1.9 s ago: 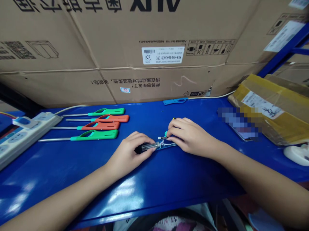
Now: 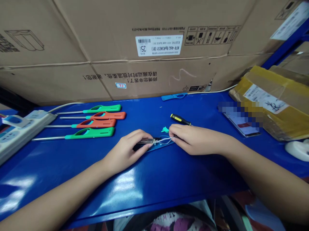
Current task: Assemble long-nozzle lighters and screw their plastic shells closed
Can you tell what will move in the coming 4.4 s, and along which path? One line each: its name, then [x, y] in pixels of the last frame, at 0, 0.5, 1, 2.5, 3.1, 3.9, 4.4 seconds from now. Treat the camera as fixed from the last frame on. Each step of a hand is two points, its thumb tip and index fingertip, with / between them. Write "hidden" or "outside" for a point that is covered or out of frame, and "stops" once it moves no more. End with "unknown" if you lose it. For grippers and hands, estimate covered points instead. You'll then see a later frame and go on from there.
teal plastic trigger: [165, 130] [165, 130] [165, 130] [165, 130] [164, 125] [167, 116] [167, 116]
lighter mechanism with gas tank, wires and nozzle: [163, 140] [160, 135] [159, 133] [163, 132] [160, 131] [159, 133] [159, 135]
blue lighter shell half: [158, 146] [158, 146] [158, 146] [163, 157] stops
black and yellow screwdriver: [182, 121] [182, 121] [182, 121] [187, 108] stops
left hand: [150, 145]/[153, 142] [148, 139]/[149, 135] [150, 145]/[149, 136] [152, 152]/[156, 143] [146, 137]/[149, 134] stops
right hand: [172, 139]/[175, 143] [173, 135]/[172, 135] [171, 131]/[170, 128] [183, 111]/[178, 103] [170, 124]/[171, 126] [168, 135]/[167, 132] [166, 134]/[166, 133]

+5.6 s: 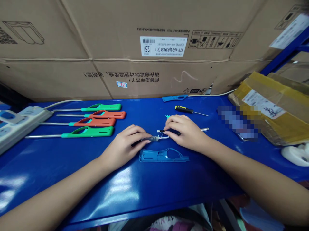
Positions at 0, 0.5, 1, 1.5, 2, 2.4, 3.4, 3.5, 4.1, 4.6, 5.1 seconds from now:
teal plastic trigger: [168, 117] [168, 117] [168, 117] [168, 117] [169, 120] [172, 125] [170, 136] stops
lighter mechanism with gas tank, wires and nozzle: [164, 137] [164, 138] [168, 136] [170, 138] [170, 137] [170, 137] [166, 139] [166, 139] [165, 140] [164, 139] [167, 138]
blue lighter shell half: [163, 156] [163, 156] [163, 156] [163, 156] [163, 156] [163, 156] [163, 156] [163, 156] [163, 156] [163, 156] [171, 157]
left hand: [148, 142]/[154, 137] [153, 141]/[154, 135] [163, 134]/[164, 134] [163, 137]/[165, 135] [163, 136]/[165, 134] [163, 136]/[165, 135] [163, 136]/[164, 135] [163, 136]/[164, 135] [163, 136]/[164, 136] [162, 137]/[163, 131] [162, 165]/[160, 154]
right hand: [165, 132]/[165, 132] [166, 134]/[165, 133] [171, 126]/[170, 125] [175, 122]/[174, 123] [172, 124]/[170, 119] [175, 129]/[172, 125] [175, 139]/[171, 136] [175, 139]/[171, 136] [174, 139]/[165, 131] [172, 139]/[166, 131] [190, 138]/[189, 139]

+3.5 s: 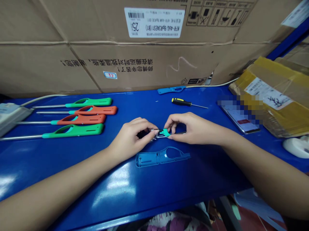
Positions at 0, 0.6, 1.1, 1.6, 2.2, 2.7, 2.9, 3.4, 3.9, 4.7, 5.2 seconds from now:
teal plastic trigger: [165, 133] [164, 132] [163, 132] [163, 132] [163, 132] [160, 125] [165, 136] [165, 139] [163, 141] [164, 138] [165, 140]
lighter mechanism with gas tank, wires and nozzle: [161, 136] [160, 137] [159, 135] [163, 134] [157, 134] [157, 130] [163, 141] [164, 153] [162, 153] [159, 149] [162, 155]
blue lighter shell half: [162, 157] [162, 157] [162, 157] [165, 156] [161, 147] [162, 148] [162, 148] [162, 148] [162, 148] [158, 140] [162, 144]
left hand: [158, 133]/[159, 132] [158, 133]/[159, 132] [157, 133]/[158, 127] [157, 165]/[154, 153] [143, 142]/[143, 136] [142, 138]/[140, 136] [141, 152]/[141, 149] [147, 168]/[144, 161] [154, 147]/[158, 143] [153, 144]/[154, 139] [156, 169]/[155, 152]
right hand: [171, 136]/[167, 132] [170, 135]/[160, 127] [168, 136]/[162, 126] [188, 134]/[187, 134] [184, 132]/[183, 134] [185, 131]/[182, 133] [193, 140]/[191, 144] [190, 152]/[192, 152] [167, 140]/[165, 138] [171, 135]/[171, 134] [167, 146]/[171, 140]

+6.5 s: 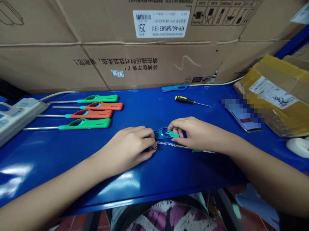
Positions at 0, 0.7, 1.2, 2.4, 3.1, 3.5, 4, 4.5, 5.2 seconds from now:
teal plastic trigger: [173, 135] [169, 133] [164, 138] [178, 136] [187, 136] [175, 131] [166, 137] [164, 138] [163, 133]
lighter mechanism with gas tank, wires and nozzle: [164, 144] [159, 143] [157, 143] [162, 148] [163, 146] [163, 145] [160, 144] [159, 145] [161, 140]
left hand: [154, 150]/[155, 149] [157, 136]/[154, 140] [158, 135]/[156, 141] [155, 142]/[157, 139] [155, 142]/[156, 141] [155, 141]/[154, 140] [155, 140]/[156, 138] [155, 140]/[157, 138] [154, 133]/[156, 133]
right hand: [174, 139]/[169, 134] [170, 139]/[166, 133] [164, 143]/[159, 139] [178, 143]/[175, 139] [188, 142]/[188, 140] [176, 139]/[176, 130] [164, 147]/[165, 137] [162, 146]/[163, 138] [167, 134]/[159, 131]

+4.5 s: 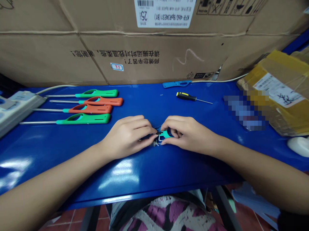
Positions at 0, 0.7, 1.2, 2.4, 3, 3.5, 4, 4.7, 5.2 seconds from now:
teal plastic trigger: [165, 135] [164, 129] [163, 129] [162, 125] [163, 125] [163, 125] [162, 126] [163, 127] [166, 126]
lighter mechanism with gas tank, wires and nozzle: [159, 141] [161, 137] [161, 136] [161, 133] [161, 133] [161, 134] stops
left hand: [155, 136]/[157, 134] [154, 130]/[156, 129] [155, 129]/[156, 128] [155, 133]/[155, 124] [154, 128]/[158, 125] [154, 129]/[158, 125] [154, 128]/[159, 124] [155, 128]/[161, 122] [155, 129]/[161, 126]
right hand: [162, 143]/[163, 134] [168, 130]/[159, 127] [167, 129]/[166, 129] [166, 125]/[167, 127] [167, 126]/[169, 127] [167, 127]/[168, 129] [165, 127]/[163, 122] [162, 123]/[163, 124] [164, 128]/[161, 125]

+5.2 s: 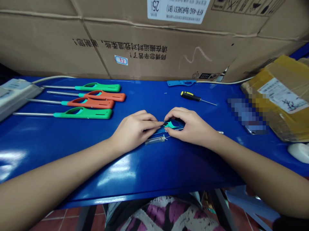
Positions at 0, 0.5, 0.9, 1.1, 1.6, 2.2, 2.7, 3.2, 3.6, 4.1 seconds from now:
right hand: [168, 128]/[166, 124] [168, 130]/[165, 123] [174, 127]/[171, 124] [173, 129]/[169, 126] [168, 129]/[166, 124] [169, 125]/[167, 128] [171, 125]/[169, 129] stops

